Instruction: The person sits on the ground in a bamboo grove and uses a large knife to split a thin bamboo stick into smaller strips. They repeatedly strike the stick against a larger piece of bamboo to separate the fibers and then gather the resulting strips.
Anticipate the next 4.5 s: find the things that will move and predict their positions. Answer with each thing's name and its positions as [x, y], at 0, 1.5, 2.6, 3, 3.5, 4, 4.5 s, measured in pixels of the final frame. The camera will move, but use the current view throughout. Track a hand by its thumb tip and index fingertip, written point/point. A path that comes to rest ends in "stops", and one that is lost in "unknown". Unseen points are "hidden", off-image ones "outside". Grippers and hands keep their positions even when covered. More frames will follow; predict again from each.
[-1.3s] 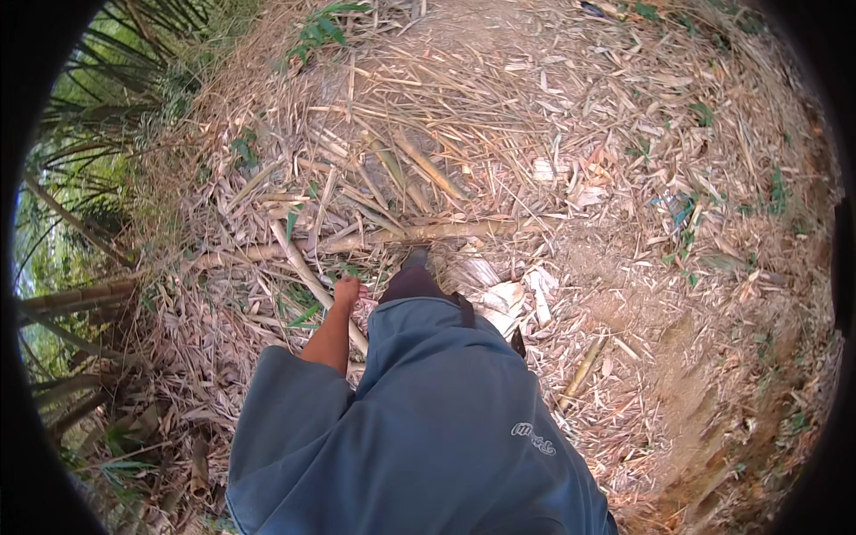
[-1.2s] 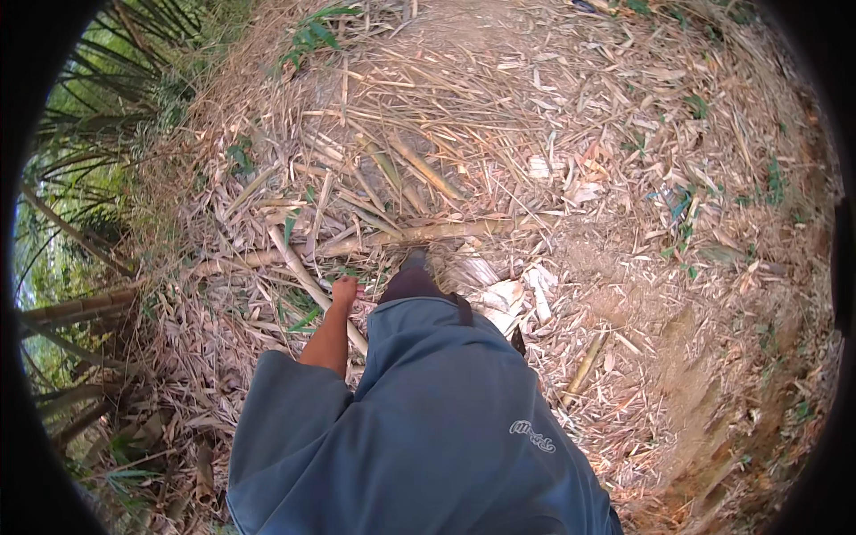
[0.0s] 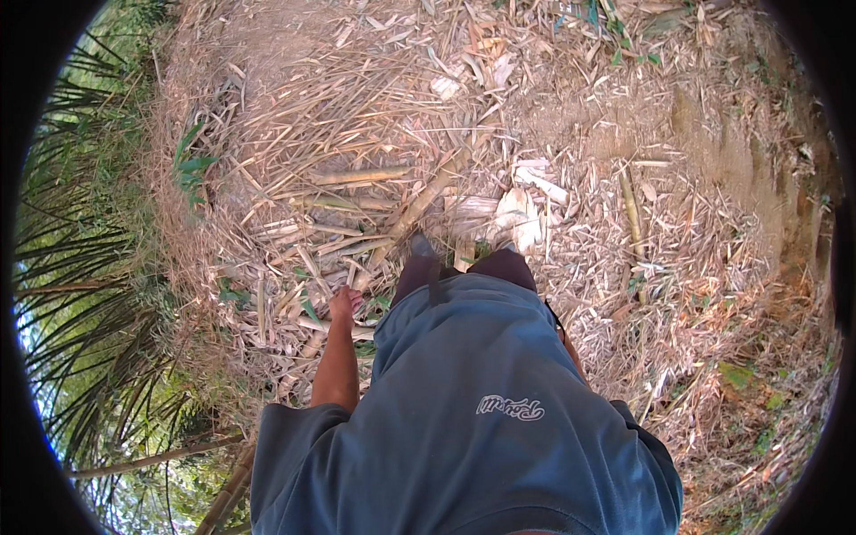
large broad-bladed knife: hidden [597, 290] [592, 178] [566, 192] [587, 186] [597, 157] [594, 189]
thin pale bamboo stick: hidden hidden [555, 126] [623, 150] [648, 148] [640, 146] [647, 162]
left hand: [347, 286]/[354, 290] [444, 138]/[444, 135] [532, 157]/[541, 152] [557, 207]/[553, 229] [595, 210]/[598, 187] [594, 212]/[594, 207] [587, 235]/[582, 212]
right hand: [577, 370]/[581, 369] [600, 301]/[607, 306] [588, 213]/[598, 210] [601, 223]/[615, 224] [627, 209]/[641, 208] [625, 195]/[629, 191] [644, 197]/[644, 199]

